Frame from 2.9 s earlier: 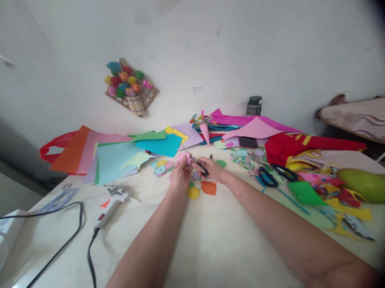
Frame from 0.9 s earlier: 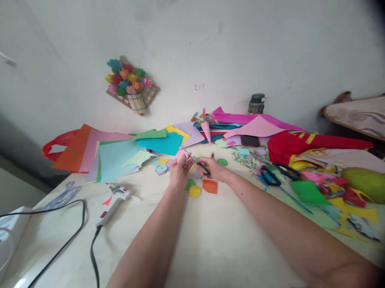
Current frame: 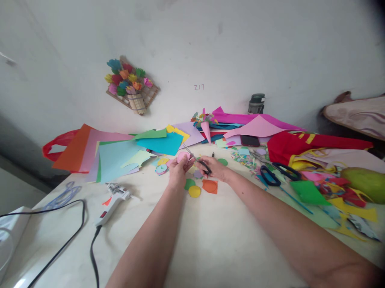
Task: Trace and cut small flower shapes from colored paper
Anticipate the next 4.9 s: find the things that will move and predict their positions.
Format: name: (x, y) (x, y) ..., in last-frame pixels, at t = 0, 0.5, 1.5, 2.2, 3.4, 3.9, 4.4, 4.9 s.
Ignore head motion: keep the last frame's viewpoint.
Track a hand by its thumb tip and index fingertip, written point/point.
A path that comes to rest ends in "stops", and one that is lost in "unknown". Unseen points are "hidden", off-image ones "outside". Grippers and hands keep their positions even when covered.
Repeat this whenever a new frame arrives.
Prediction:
black-handled scissors: (199, 161) (200, 161) (200, 161) (200, 162) (207, 155) (201, 157) (198, 159) (198, 160)
small pink paper piece: (183, 156) (184, 157) (183, 157) (182, 157) (195, 159) (187, 156) stops
left hand: (188, 155)/(187, 156) (189, 156)/(188, 156) (188, 156)/(187, 155) (187, 155)/(187, 155) (199, 160)/(196, 162) (190, 156)/(189, 158) stops
right hand: (194, 165)/(198, 166) (195, 164)/(198, 166) (195, 166)/(198, 166) (195, 169)/(197, 167) (200, 158)/(203, 151) (195, 161)/(199, 160) (193, 163)/(197, 165) (193, 162)/(197, 165)

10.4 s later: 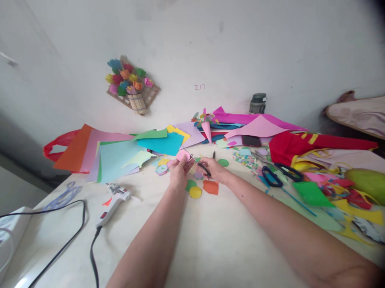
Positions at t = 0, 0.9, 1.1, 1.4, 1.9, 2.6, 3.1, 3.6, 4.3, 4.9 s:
black-handled scissors: (199, 163) (208, 154) (210, 154) (209, 153) (202, 157) (198, 163) stops
small pink paper piece: (183, 155) (195, 160) (200, 162) (198, 158) (186, 154) stops
left hand: (187, 156)/(186, 156) (198, 160)/(196, 164) (203, 164)/(200, 168) (198, 160)/(195, 161) (187, 155)/(186, 156) stops
right hand: (194, 169)/(197, 167) (201, 161)/(205, 154) (203, 160)/(205, 152) (202, 157)/(206, 150) (196, 159)/(200, 161) (191, 162)/(196, 166) stops

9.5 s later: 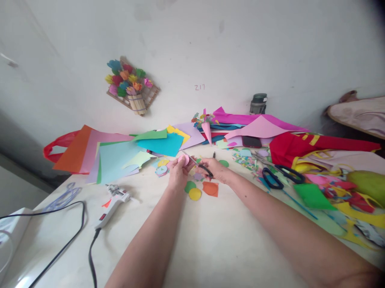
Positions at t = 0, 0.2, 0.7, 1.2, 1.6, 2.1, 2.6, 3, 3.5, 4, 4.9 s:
black-handled scissors: hidden (205, 162) (244, 151) (243, 152) (244, 152) (240, 152) (227, 154) (219, 157) (215, 150) (208, 153) (205, 161)
small pink paper piece: (183, 159) (188, 159) (225, 151) (222, 155) (214, 159) (224, 170) (223, 174) stops
small orange paper piece: (211, 189) (211, 189) (211, 189) (211, 189) (211, 189) (211, 189) (211, 189) (212, 189) (208, 166) (199, 161) (189, 159)
left hand: (187, 157)/(187, 157) (190, 155)/(191, 155) (226, 148)/(225, 147) (225, 151)/(219, 154) (215, 156)/(211, 157) (220, 165)/(218, 165) (205, 181)/(197, 179) (207, 189)/(205, 185) (206, 167)/(201, 167) (202, 160)/(197, 164) (191, 157)/(190, 157)

